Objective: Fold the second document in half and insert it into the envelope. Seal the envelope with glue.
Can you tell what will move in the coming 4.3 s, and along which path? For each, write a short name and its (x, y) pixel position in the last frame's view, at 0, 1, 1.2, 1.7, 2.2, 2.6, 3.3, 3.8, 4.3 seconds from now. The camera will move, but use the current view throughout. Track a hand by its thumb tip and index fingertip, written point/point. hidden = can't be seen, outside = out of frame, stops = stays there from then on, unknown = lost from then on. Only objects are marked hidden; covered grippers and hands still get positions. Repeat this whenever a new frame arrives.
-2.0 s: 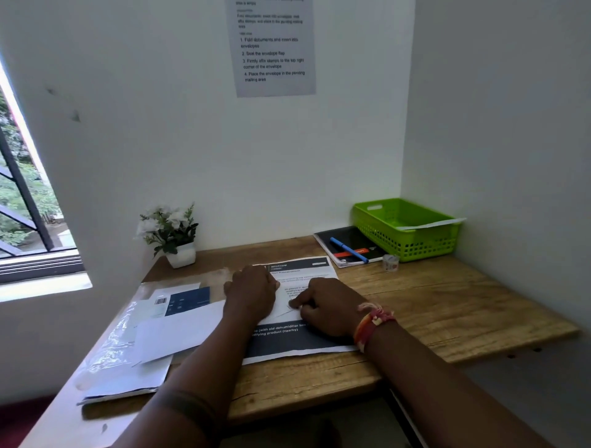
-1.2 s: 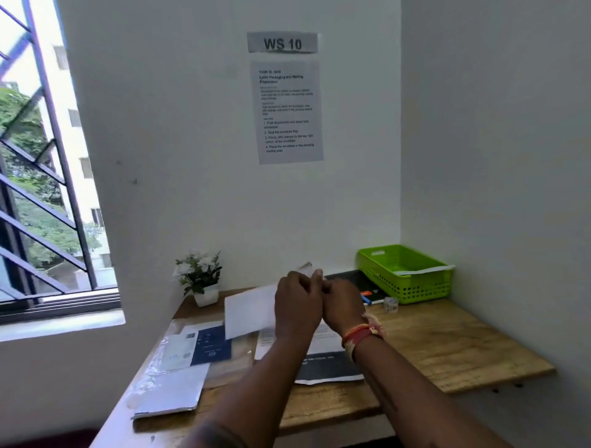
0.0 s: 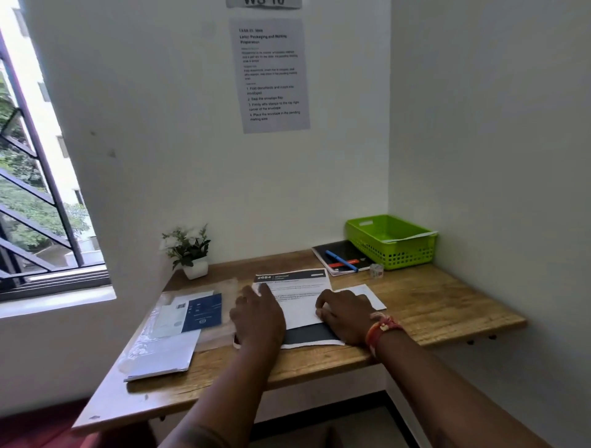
small clear tape roll: (377, 272) (377, 272) (377, 272) (377, 270) (358, 265) (356, 270) (358, 270) (359, 269) (363, 268)
left hand: (271, 309)/(262, 289) (314, 311)/(278, 296) (319, 317)/(294, 293) (346, 280)/(345, 280) (351, 264)/(346, 250) (356, 271)/(355, 259) (353, 267)/(353, 266) (358, 268)/(356, 262) (360, 268)/(360, 266)
right hand: (319, 308)/(320, 309) (354, 302)/(359, 286) (362, 294)/(360, 295) (377, 276)/(374, 268) (364, 272)/(361, 270) (361, 277)/(356, 272) stops

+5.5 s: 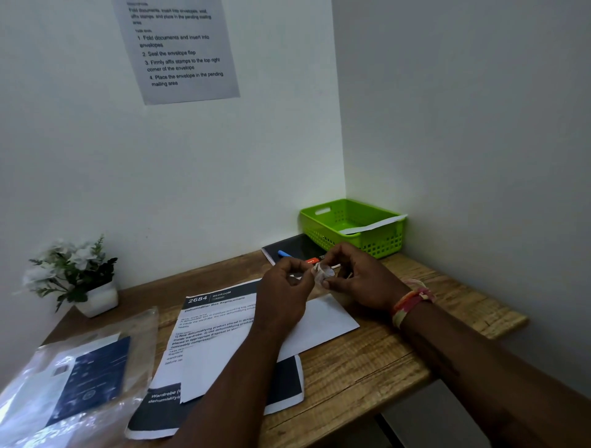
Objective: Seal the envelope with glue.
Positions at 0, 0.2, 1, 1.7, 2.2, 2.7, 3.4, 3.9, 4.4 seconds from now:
small stamp-like piece of tape: hidden hidden hidden hidden hidden (305, 263) (304, 270) (321, 270) (322, 272)
left hand: (313, 269)/(312, 271) (315, 274)/(314, 273) (315, 270)/(312, 271) (310, 264)/(316, 265) (302, 264)/(308, 266) (294, 259)/(298, 258) (299, 265)/(303, 266) (320, 273)/(324, 265) (318, 269)/(309, 256)
right hand: (321, 282)/(322, 263) (322, 286)/(313, 263) (318, 282)/(316, 265) (321, 283)/(316, 263) (318, 284)/(314, 264) (325, 278)/(323, 260) (327, 282)/(329, 264) (327, 260)/(324, 258) (327, 268)/(324, 254)

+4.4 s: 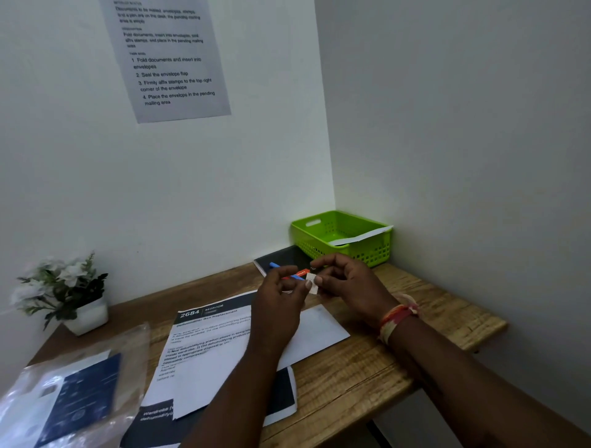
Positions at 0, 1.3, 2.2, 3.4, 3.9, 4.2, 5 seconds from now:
small stamp-like piece of tape: (312, 284) (315, 306) (313, 310) (318, 310) stops
left hand: (308, 281)/(299, 269) (298, 299)/(300, 292) (305, 308)/(306, 304) (316, 309)/(311, 308) (313, 309)/(310, 309) (313, 305)/(309, 306) (319, 314)/(311, 308)
right hand: (317, 280)/(314, 266) (315, 296)/(314, 295) (316, 306)/(316, 306) (321, 314)/(319, 300) (318, 308)/(322, 299) (320, 312)/(323, 300) (317, 307)/(322, 298)

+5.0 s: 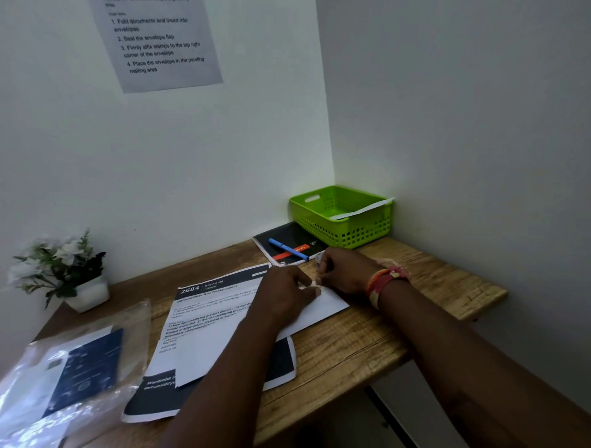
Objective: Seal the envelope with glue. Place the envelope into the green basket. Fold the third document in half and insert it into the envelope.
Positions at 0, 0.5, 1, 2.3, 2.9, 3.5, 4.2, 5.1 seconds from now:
white envelope: (257, 325) (258, 323) (256, 315) (358, 210) (364, 211) stops
printed document with dark bands: (213, 329) (213, 329) (213, 329) (213, 329) (211, 330) (216, 360) (216, 349) (210, 357)
small stamp-like piece of tape: (316, 286) (317, 286) (318, 267) hidden hidden hidden hidden hidden
left hand: (319, 286)/(310, 281) (312, 283)/(300, 281) (305, 266)/(302, 267) (325, 246)/(327, 238) (277, 330)/(243, 309) (264, 338)/(250, 334) (262, 327)/(258, 307) (236, 308)/(247, 315)
right hand: (317, 280)/(321, 271) (321, 270)/(323, 267) (318, 278)/(317, 274) (384, 194)/(390, 205) (274, 286)/(269, 292) (276, 353)/(288, 346) (280, 337)/(293, 321) (279, 298)/(269, 306)

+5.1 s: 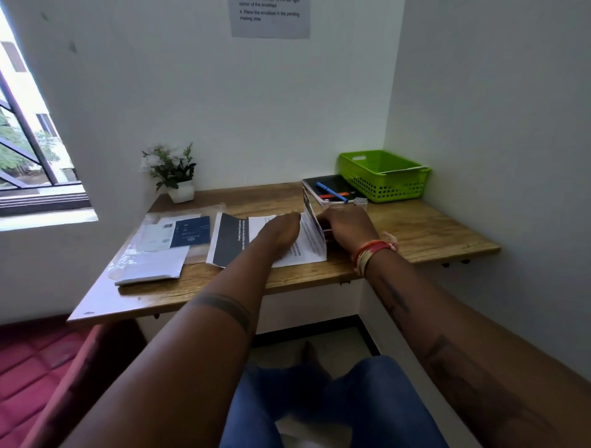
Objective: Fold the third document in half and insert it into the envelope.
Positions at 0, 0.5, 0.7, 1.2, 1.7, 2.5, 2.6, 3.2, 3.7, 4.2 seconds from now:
left hand: (296, 213)/(298, 224) (290, 223)/(278, 200) (290, 225)/(292, 203) (304, 225)/(299, 215) (303, 226)/(298, 219) (304, 228)/(298, 222) (305, 228)/(298, 221) (305, 231)/(298, 222) (305, 232)/(301, 219) (304, 230)/(295, 217)
right hand: (327, 211)/(318, 216) (310, 218)/(309, 219) (306, 214)/(311, 215) (300, 213)/(316, 214) (308, 228)/(318, 227) (314, 238)/(324, 231) (316, 240)/(326, 232) (321, 252)/(332, 240) (315, 221)/(307, 217) (297, 206)/(303, 213)

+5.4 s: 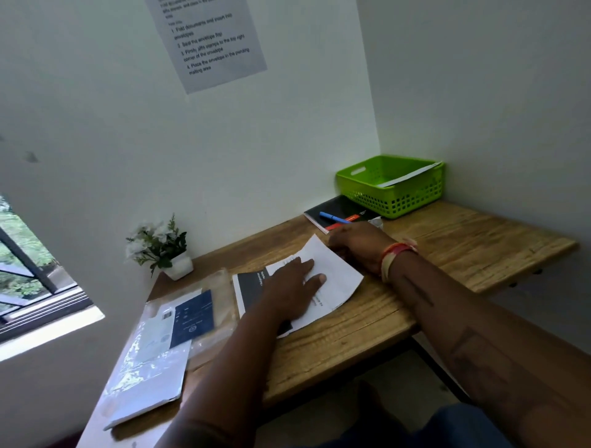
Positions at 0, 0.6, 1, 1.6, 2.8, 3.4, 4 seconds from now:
printed document with dark bands: (300, 286) (284, 296) (281, 293) (283, 299) stops
left hand: (323, 274)/(311, 260) (269, 270)/(266, 251) (264, 281)/(255, 250) (281, 284)/(283, 269) stops
right hand: (330, 240)/(327, 245) (298, 281)/(288, 275) (300, 283)/(290, 283) (292, 276)/(293, 275) (295, 276)/(301, 264) (311, 305)/(311, 285) (311, 284)/(301, 280)

